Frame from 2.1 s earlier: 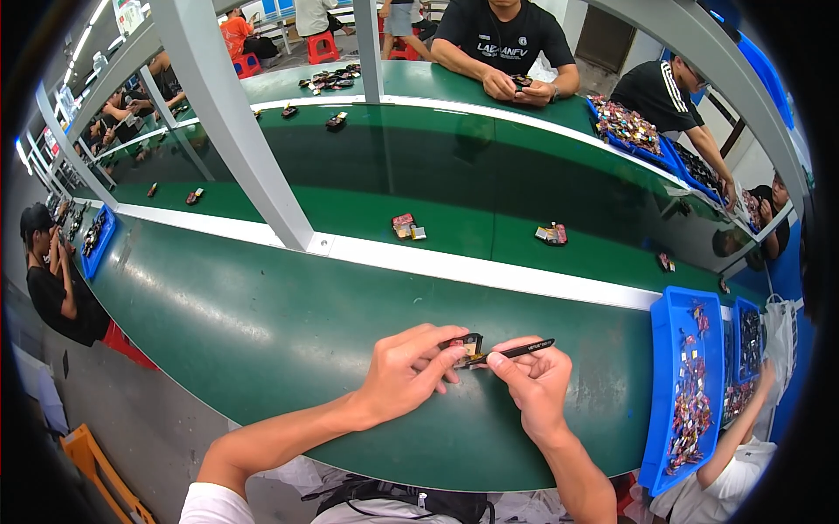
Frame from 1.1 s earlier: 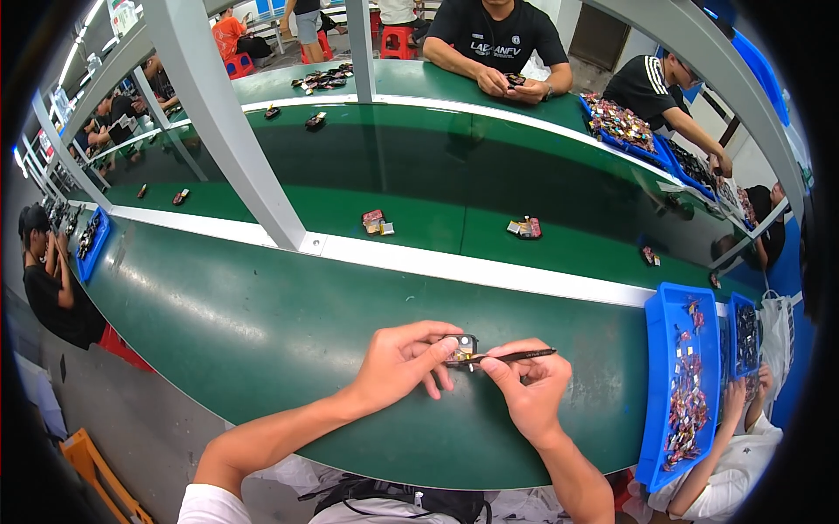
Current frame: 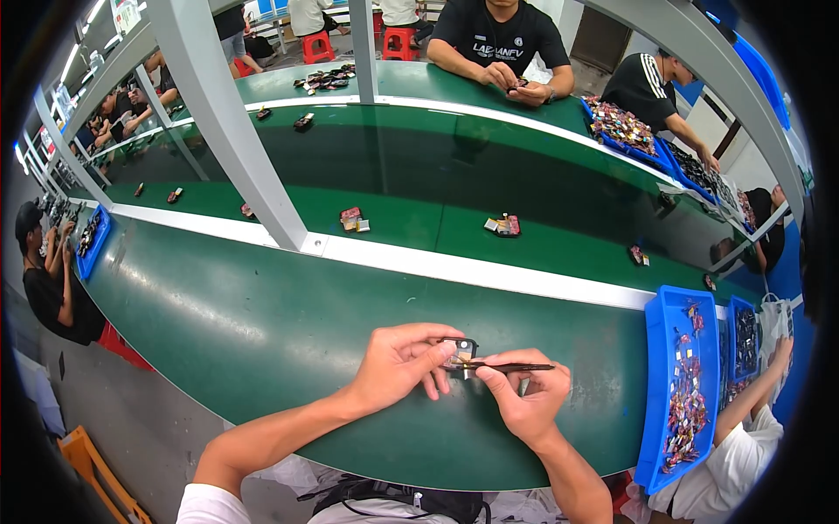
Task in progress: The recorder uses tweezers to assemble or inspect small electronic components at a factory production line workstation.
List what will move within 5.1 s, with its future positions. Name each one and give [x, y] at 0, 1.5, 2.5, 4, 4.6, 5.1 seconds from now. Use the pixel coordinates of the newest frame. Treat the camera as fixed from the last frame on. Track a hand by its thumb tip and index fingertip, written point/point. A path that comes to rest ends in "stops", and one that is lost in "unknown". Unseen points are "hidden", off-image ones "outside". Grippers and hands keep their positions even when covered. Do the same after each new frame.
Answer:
black tweezers: [511, 368] [522, 374] [538, 371] [531, 389] [550, 350] [543, 352]
small black electronic module: [460, 358] [486, 358] [501, 361] [526, 355] [554, 242] [523, 234]
small black electronic module: [505, 225] [505, 225] [505, 225] [505, 225] [505, 225] [464, 229]
left hand: [451, 347]/[462, 336] [465, 347]/[476, 336] [496, 348]/[501, 335] [492, 348]/[493, 337] [511, 225]/[503, 223] [425, 207]/[434, 201]
right hand: [481, 367]/[490, 360] [490, 372]/[499, 368] [514, 367]/[522, 367] [505, 375]/[509, 378] [535, 345]/[545, 341] [529, 350]/[539, 346]

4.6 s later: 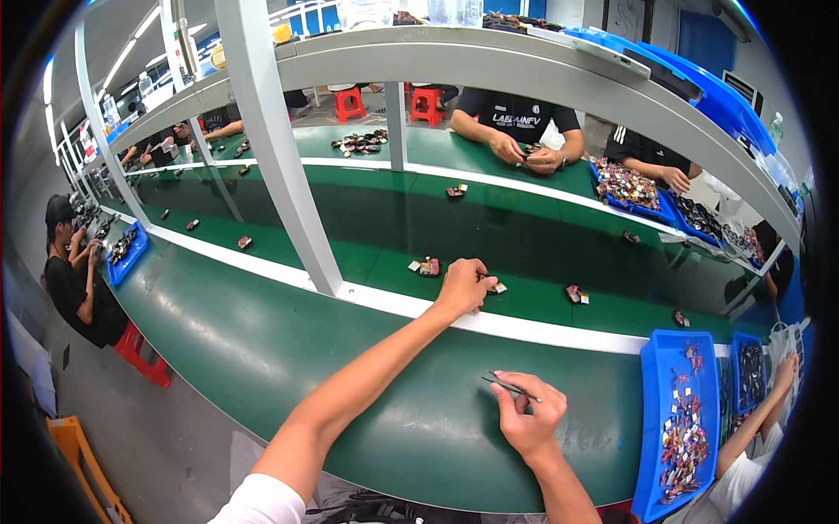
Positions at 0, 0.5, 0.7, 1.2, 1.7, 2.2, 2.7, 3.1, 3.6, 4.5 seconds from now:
black tweezers: [511, 388] [504, 390] [503, 389] [502, 391] [513, 385] [500, 390] [495, 394] [495, 394] [498, 392] [502, 402]
small black electronic module: [492, 284] [410, 263] stops
small black electronic module: [426, 267] [409, 271] [402, 272] [389, 275] [417, 329] [452, 377] [448, 371] [446, 368] [447, 369] [458, 380]
left hand: [492, 281]/[486, 280] [418, 264]/[427, 259] [410, 265]/[413, 259] [397, 267]/[394, 261] [418, 321]/[418, 318] [448, 379]/[444, 378] [447, 377]/[442, 376] [447, 376]/[444, 377] [450, 378]/[445, 378] [455, 380]/[462, 385]
right hand: [498, 384]/[505, 379] [492, 388]/[499, 383] [491, 387]/[498, 382] [489, 388]/[496, 383] [494, 386]/[500, 381] [481, 395]/[486, 386] [476, 399]/[482, 390] [476, 396]/[483, 388] [478, 395]/[482, 389] [481, 402]/[486, 398]

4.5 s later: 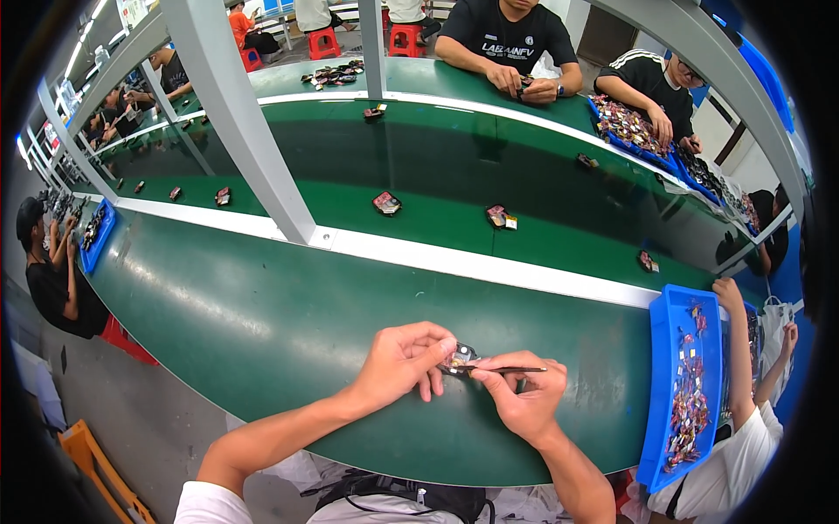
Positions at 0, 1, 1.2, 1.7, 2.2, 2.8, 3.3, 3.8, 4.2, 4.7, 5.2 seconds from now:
black tweezers: [505, 369] [527, 363] [534, 362] [539, 374] [552, 381] [562, 382] [567, 383] [572, 381] [572, 390] [579, 354] [568, 357]
small black electronic module: [460, 360] [495, 352] [504, 349] [522, 352] [545, 353] [564, 350] [572, 353] [585, 352] [589, 354] [598, 257] [591, 250]
small black electronic module: [501, 217] [501, 217] [501, 217] [501, 217] [501, 217] [501, 217] [501, 217] [501, 217] [501, 217] [501, 217] [462, 209]
left hand: [449, 342]/[456, 346] [470, 353]/[478, 337] [470, 348]/[478, 331] [482, 353]/[490, 336] [490, 357]/[501, 337] [499, 357]/[510, 336] [507, 359]/[517, 338] [517, 355]/[523, 337] [520, 355]/[523, 340] [529, 227]/[528, 226] [442, 199]/[436, 194]
right hand: [480, 369]/[486, 365] [501, 365]/[508, 360] [505, 363]/[514, 356] [509, 371]/[517, 366] [522, 375]/[531, 375] [529, 379]/[539, 374] [536, 379]/[543, 378] [542, 376]/[552, 374] [541, 378]/[546, 378] [560, 351]/[572, 345] [553, 355]/[563, 349]

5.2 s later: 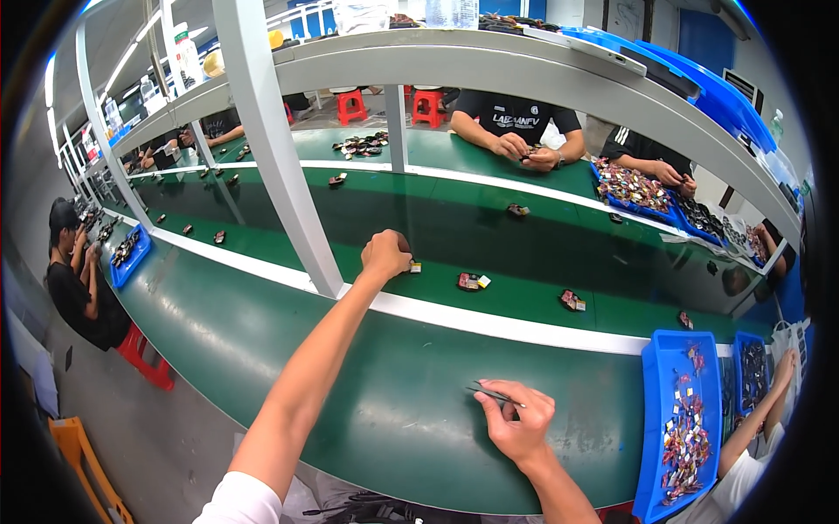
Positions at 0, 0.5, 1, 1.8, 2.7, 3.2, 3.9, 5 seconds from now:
black tweezers: [497, 396] [501, 399] [506, 392] [505, 393] [504, 387] [510, 390] [515, 407] [534, 409]
small black electronic module: [409, 262] [417, 307] [459, 376] [459, 371] [457, 372] [462, 377] [473, 379] [505, 380]
left hand: [407, 257]/[404, 252] [411, 299]/[410, 296] [452, 383]/[456, 378] [450, 380]/[454, 372] [450, 382]/[454, 375] [452, 380]/[463, 378] [464, 386]/[477, 378] [486, 386]/[496, 376]
right hand: [482, 393]/[489, 387] [484, 397]/[490, 392] [488, 394]/[493, 388] [485, 397]/[492, 391] [485, 392]/[487, 385] [487, 395]/[491, 387] [488, 404]/[495, 400] [510, 406]/[516, 402]

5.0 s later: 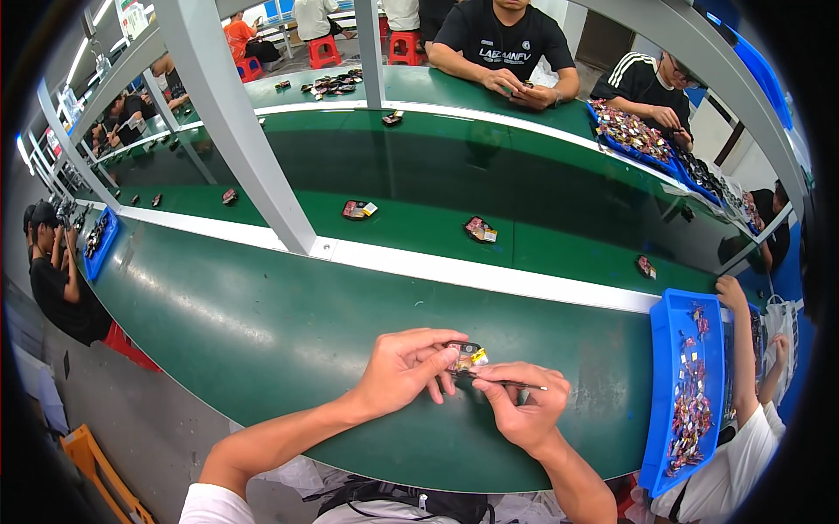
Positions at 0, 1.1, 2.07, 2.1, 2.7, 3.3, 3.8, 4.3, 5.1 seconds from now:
black tweezers: [509, 383] [508, 370] [497, 383] [498, 383] [526, 353] [523, 358] [527, 353] [528, 352] [532, 371]
small black electronic module: [467, 358] [379, 213] [338, 202] stops
small black electronic module: [480, 231] [480, 231] [411, 236] [409, 236] [462, 346] [483, 359] [489, 353] [492, 357] [497, 362]
left hand: [452, 352]/[465, 338] [376, 197]/[367, 191] [435, 211]/[427, 206] [433, 210]/[425, 205] [435, 309]/[436, 309] [466, 350]/[464, 341] [469, 349]/[468, 338] [471, 351]/[471, 341] [469, 349]/[477, 340]
right hand: [481, 377]/[487, 374] [496, 366]/[501, 361] [490, 377]/[492, 375] [489, 378]/[491, 376] [507, 359]/[515, 349] [499, 365]/[507, 358] [506, 357]/[512, 349] [508, 358]/[511, 351] [502, 368]/[510, 364]

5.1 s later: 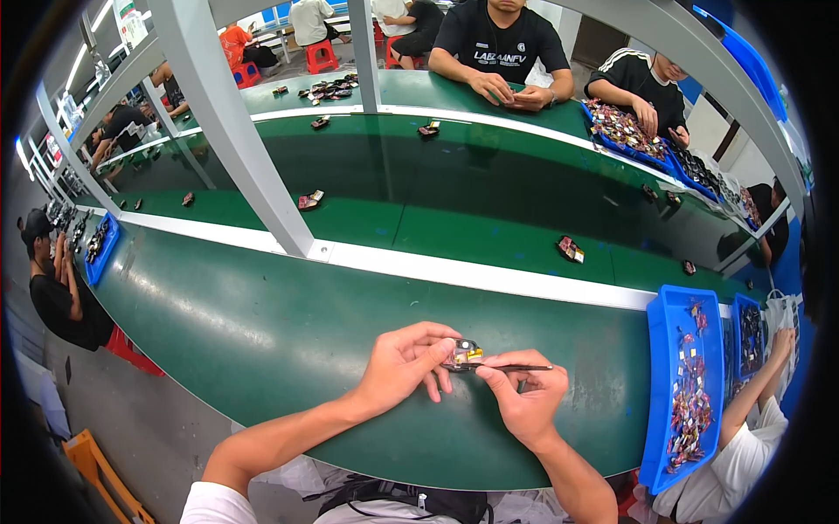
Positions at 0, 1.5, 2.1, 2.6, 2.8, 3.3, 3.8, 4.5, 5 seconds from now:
black tweezers: [511, 368] [503, 373] [508, 373] [508, 375] [507, 377] [509, 382] [526, 383] [526, 395] [537, 387]
small black electronic module: [464, 355] [462, 354] [466, 357] [466, 359] [464, 358] [466, 359] [489, 358] [491, 359] [488, 341]
left hand: [449, 346]/[458, 338] [446, 345]/[455, 335] [451, 346]/[460, 336] [452, 346]/[462, 341] [451, 343]/[462, 338] [456, 344]/[466, 341] [483, 349]/[486, 347] [484, 356]/[483, 352] [482, 333]/[480, 327]
right hand: [482, 365]/[490, 361] [476, 373]/[484, 365] [480, 372]/[489, 365] [479, 375]/[489, 366] [480, 376]/[488, 368] [479, 377]/[487, 374] [502, 377]/[504, 373] [501, 385]/[502, 383] [520, 381]/[525, 377]

